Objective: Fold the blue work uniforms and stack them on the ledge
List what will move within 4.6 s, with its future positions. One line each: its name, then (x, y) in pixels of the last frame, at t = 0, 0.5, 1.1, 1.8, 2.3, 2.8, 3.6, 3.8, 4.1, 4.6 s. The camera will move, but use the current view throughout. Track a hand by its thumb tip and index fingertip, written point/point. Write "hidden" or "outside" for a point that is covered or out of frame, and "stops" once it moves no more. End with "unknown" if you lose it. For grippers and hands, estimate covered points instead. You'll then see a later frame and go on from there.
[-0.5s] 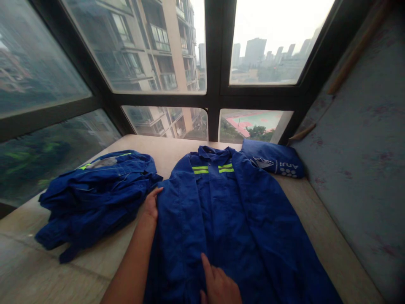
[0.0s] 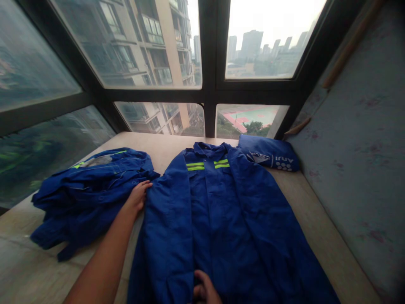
blue work jacket with reflective stripes: (218, 226) (218, 229) (217, 229) (210, 217) (210, 217) (211, 211) stops
left hand: (157, 184)/(154, 181) (148, 217)/(153, 214) (152, 268)/(148, 251) (188, 236)/(189, 216) (191, 186)/(190, 180) (196, 157)/(193, 151) (202, 147)/(202, 146) (199, 146)/(199, 147) (199, 146)/(198, 146) (195, 148)/(194, 147)

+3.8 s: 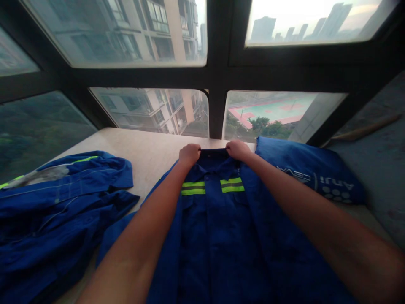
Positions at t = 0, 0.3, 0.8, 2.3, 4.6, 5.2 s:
blue work jacket with reflective stripes: (214, 235) (213, 235) (214, 234) (217, 252) (205, 273) (216, 260)
left hand: (200, 152)/(200, 152) (200, 151)/(199, 151) (194, 154)/(193, 152) outside/(229, 265) outside outside
right hand: (229, 151)/(227, 151) (228, 146)/(228, 147) (231, 148)/(228, 146) outside (219, 224)/(211, 205) (225, 201)/(218, 188)

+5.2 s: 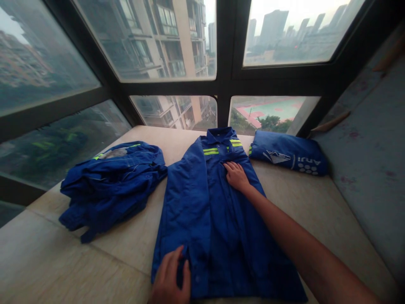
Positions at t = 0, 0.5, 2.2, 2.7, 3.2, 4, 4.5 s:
blue work jacket with reflective stripes: (221, 207) (223, 208) (216, 207) (230, 202) (230, 201) (234, 211) (230, 205)
left hand: (185, 262)/(183, 247) (162, 260)/(153, 251) unknown
right hand: (228, 172)/(223, 164) (228, 173)/(224, 165) (192, 160)/(186, 159) (215, 160)/(208, 158) (215, 173)/(210, 169) (218, 186)/(213, 180) (236, 161)/(234, 152)

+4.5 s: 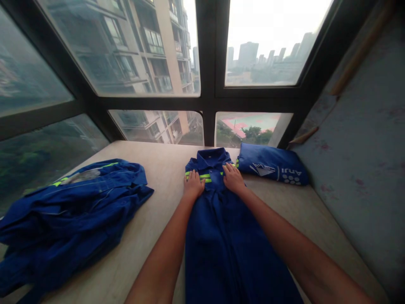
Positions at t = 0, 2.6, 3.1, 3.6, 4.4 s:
blue work jacket with reflective stripes: (221, 228) (228, 237) (228, 238) (222, 231) (220, 215)
left hand: (203, 180)/(197, 172) (206, 252)/(216, 232) (222, 269)/(236, 247) (186, 238)/(195, 231) (191, 242)/(188, 233)

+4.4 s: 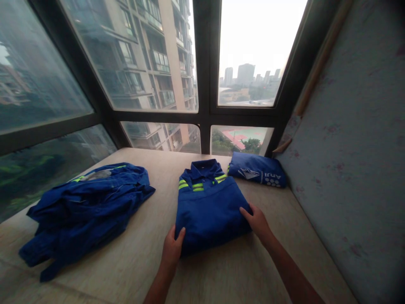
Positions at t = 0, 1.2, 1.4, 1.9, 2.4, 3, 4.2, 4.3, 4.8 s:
blue work jacket with reflective stripes: (211, 209) (212, 219) (213, 234) (215, 243) (215, 243) (210, 223) (223, 239) (227, 238) (253, 199)
left hand: (186, 227)/(184, 222) (196, 218)/(197, 204) (194, 237)/(197, 219) (166, 263)/(186, 256) (169, 258)/(186, 254) (177, 233)/(180, 232) (188, 258)/(182, 249) (192, 244)/(186, 242) (219, 194)/(208, 185)
right hand: (241, 208)/(240, 206) (227, 208)/(222, 198) (232, 226)/(226, 213) (263, 253)/(245, 246) (258, 251)/(242, 243) (249, 213)/(242, 213) (262, 239)/(259, 237) (264, 241)/(263, 240) (293, 198)/(292, 194)

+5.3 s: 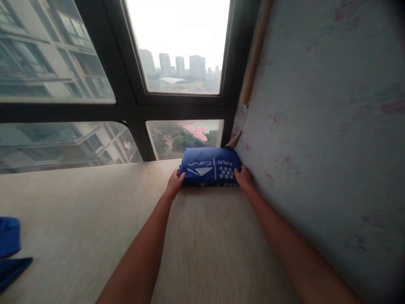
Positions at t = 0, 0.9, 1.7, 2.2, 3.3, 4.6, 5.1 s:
crumpled blue work jacket: (9, 258) (9, 258) (9, 258) outside outside hidden outside
left hand: (186, 171)/(183, 168) outside/(182, 285) outside outside outside unknown

